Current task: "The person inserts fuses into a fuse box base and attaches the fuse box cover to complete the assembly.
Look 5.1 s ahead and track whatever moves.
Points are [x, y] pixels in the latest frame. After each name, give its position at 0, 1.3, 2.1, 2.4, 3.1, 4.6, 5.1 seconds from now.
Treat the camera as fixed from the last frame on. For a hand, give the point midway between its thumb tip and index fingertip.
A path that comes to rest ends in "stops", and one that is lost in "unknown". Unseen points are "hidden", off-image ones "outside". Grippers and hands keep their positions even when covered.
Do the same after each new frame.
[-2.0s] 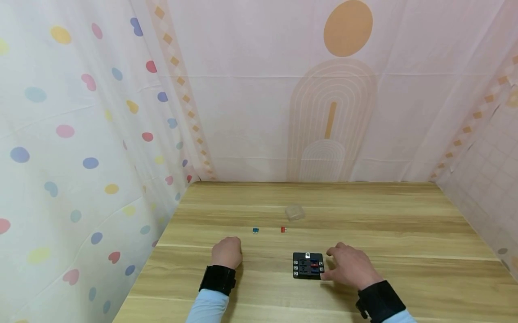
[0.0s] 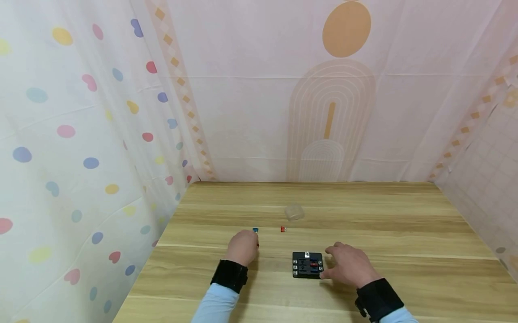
red blade fuse: [258, 245] [279, 244] [289, 244] [292, 242] [298, 243] hidden hidden
left hand: [243, 247] [265, 246] [276, 245] [278, 243] [285, 245] [289, 256] [288, 256]
right hand: [312, 263] [307, 265] [302, 267] stops

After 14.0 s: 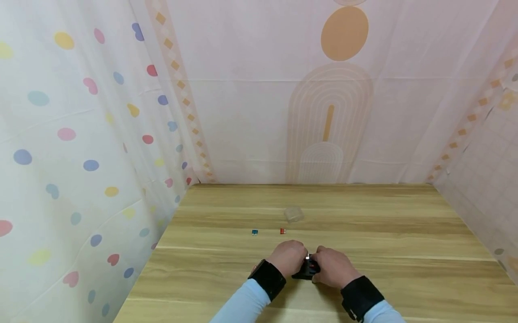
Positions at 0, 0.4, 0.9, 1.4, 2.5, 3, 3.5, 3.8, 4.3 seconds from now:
left hand: [288, 259] [288, 259] [282, 250] [270, 246] [247, 234] [246, 231] [245, 231] stops

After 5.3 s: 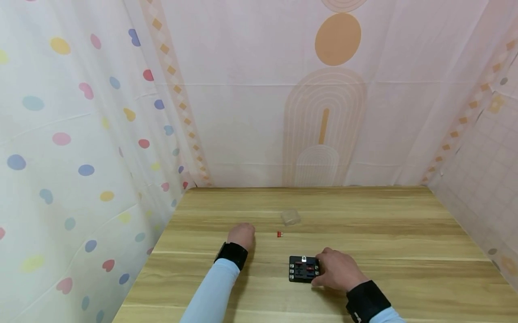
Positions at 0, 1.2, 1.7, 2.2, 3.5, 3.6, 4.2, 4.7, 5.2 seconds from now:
left hand: [238, 236] [239, 236] [239, 237] [239, 237] [242, 239] [243, 239] [248, 241] [251, 243] [254, 244]

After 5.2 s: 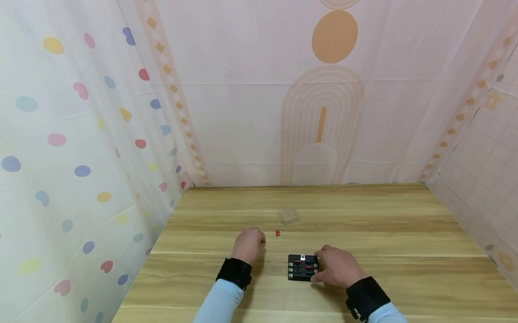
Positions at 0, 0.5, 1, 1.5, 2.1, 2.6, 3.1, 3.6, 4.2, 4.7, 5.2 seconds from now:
blue blade fuse: [264, 241] [270, 242] [276, 241] [280, 241] [287, 246] [292, 251] [295, 255] [296, 257] hidden hidden hidden
left hand: [253, 243] [260, 243] [265, 242] [268, 241] [276, 246] [281, 253] [283, 257] [284, 260] [286, 264] stops

